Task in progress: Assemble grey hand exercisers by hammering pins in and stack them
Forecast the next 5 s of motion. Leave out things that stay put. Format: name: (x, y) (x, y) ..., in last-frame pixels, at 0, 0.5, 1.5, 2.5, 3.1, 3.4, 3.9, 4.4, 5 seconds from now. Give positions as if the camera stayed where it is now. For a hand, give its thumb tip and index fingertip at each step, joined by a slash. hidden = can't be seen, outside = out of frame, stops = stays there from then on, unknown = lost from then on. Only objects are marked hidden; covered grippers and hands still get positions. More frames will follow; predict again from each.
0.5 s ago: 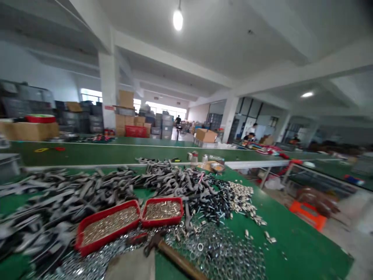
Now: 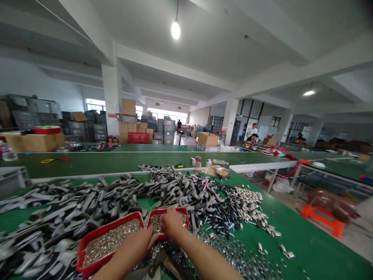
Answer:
wooden-handled claw hammer: (167, 264) (167, 264) hidden (170, 263) outside (175, 275) hidden hidden hidden
red-handled screwdriver: (140, 257) (140, 257) (140, 257) (140, 257) (140, 257) (140, 257) (137, 258) (156, 251) (156, 264)
left hand: (154, 239)/(152, 239) (158, 221)/(162, 223) outside outside outside outside/(123, 276) outside outside outside
right hand: (159, 223)/(162, 216) (164, 218)/(166, 216) (146, 266)/(148, 274) (176, 273)/(180, 273) outside outside (140, 259)/(137, 257) (145, 258)/(146, 259) (146, 267)/(147, 274)

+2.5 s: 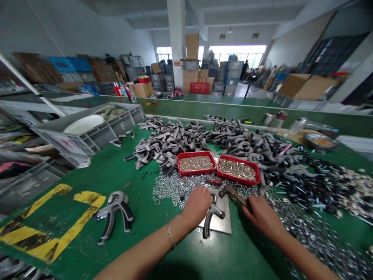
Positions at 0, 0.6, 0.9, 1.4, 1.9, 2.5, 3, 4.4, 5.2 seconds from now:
wooden-handled claw hammer: (238, 198) (224, 208) (245, 209) hidden hidden hidden hidden hidden hidden
red-handled screwdriver: (214, 182) (214, 182) (214, 182) (213, 182) (234, 186) (230, 193) (231, 194) hidden (229, 189)
left hand: (212, 199)/(210, 199) (214, 215)/(203, 190) (214, 214)/(206, 187) (196, 200)/(198, 189) (212, 198)/(213, 200) (214, 220)/(209, 201) (214, 220)/(209, 200) (189, 162)/(192, 163) (190, 180)/(192, 180)
right hand: (244, 207)/(248, 209) (230, 211)/(230, 214) (250, 214)/(248, 223) (216, 183)/(213, 181) (227, 186)/(225, 187) (224, 191)/(223, 195) (224, 192)/(224, 196) (203, 162)/(205, 161) (226, 191)/(227, 195)

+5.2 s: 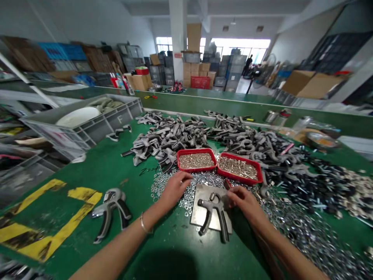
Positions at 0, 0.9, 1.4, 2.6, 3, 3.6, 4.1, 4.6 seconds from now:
left hand: (191, 178)/(193, 179) (215, 204)/(214, 203) (216, 204)/(213, 204) (209, 209)/(210, 205) (208, 208)/(210, 205) (209, 208)/(210, 204) (231, 253)/(233, 251) (216, 192)/(216, 195)
right hand: (228, 190)/(229, 194) (218, 206)/(216, 208) (220, 207)/(216, 210) unknown

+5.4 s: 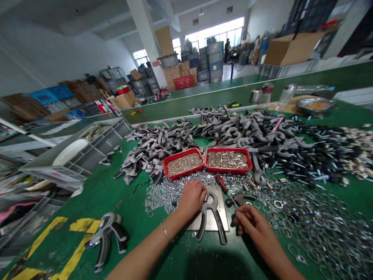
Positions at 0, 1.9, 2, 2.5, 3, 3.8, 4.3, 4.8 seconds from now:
wooden-handled claw hammer: (245, 208) (261, 216) (263, 218) (262, 219) (262, 219) (262, 219) (262, 219) (256, 211)
red-handled screwdriver: (223, 186) (223, 186) (223, 186) (222, 181) (217, 190) (210, 181) (227, 216) (226, 218)
left hand: (206, 190)/(205, 193) (181, 165)/(179, 162) (181, 166)/(178, 162) (174, 164)/(176, 164) (173, 164)/(175, 164) (209, 219)/(209, 220) (209, 205)/(207, 207) (210, 208)/(210, 207)
right hand: (238, 212)/(237, 216) (276, 234)/(265, 223) (272, 225)/(264, 217) (225, 185)/(228, 184) (214, 193)/(216, 193) (209, 176)/(209, 185) (226, 216)/(233, 226) (247, 225)/(247, 217)

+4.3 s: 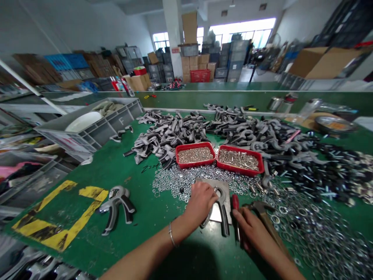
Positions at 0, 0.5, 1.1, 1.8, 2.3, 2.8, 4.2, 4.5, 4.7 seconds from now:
wooden-handled claw hammer: (266, 221) (261, 211) (258, 211) (229, 195) (240, 209) (250, 223) (259, 258) stops
grey hand exerciser: (219, 202) (219, 202) (217, 203) (218, 203) (146, 197) (105, 207) stops
left hand: (218, 197)/(215, 199) (218, 200)/(217, 199) (213, 210)/(212, 194) (214, 206)/(209, 196) (146, 196)/(142, 196) (147, 193)/(151, 192) (216, 230)/(217, 227) (216, 235)/(217, 230) (215, 239)/(216, 235)
right hand: (234, 210)/(238, 220) (252, 221)/(252, 215) (260, 225)/(255, 222) (231, 198)/(233, 208) unknown

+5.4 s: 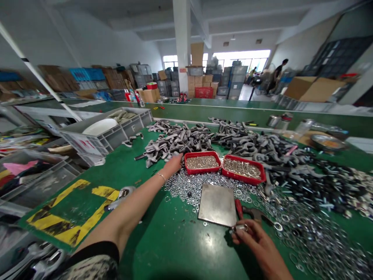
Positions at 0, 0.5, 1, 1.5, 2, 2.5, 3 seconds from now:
metal coil spring: (241, 228) (234, 228) (228, 239) (213, 201) (221, 208) (214, 209) (219, 210)
grey exerciser handle piece: (177, 160) (212, 228) (228, 265) (215, 213) (223, 222) (218, 222) (222, 224)
black-knobbed adjustment screw: hidden hidden hidden hidden hidden (228, 224) (234, 229)
left hand: (182, 161)/(182, 154) (214, 240)/(217, 221) (232, 248)/(233, 252) (222, 204)/(220, 210) (229, 212)/(227, 220) (221, 212)/(221, 211) (226, 214)/(226, 212)
right hand: (238, 229)/(237, 226) (231, 229)/(232, 225) (237, 225)/(233, 227) (253, 200)/(249, 200) (245, 201)/(247, 200) (232, 225)/(225, 221) (232, 236)/(225, 223)

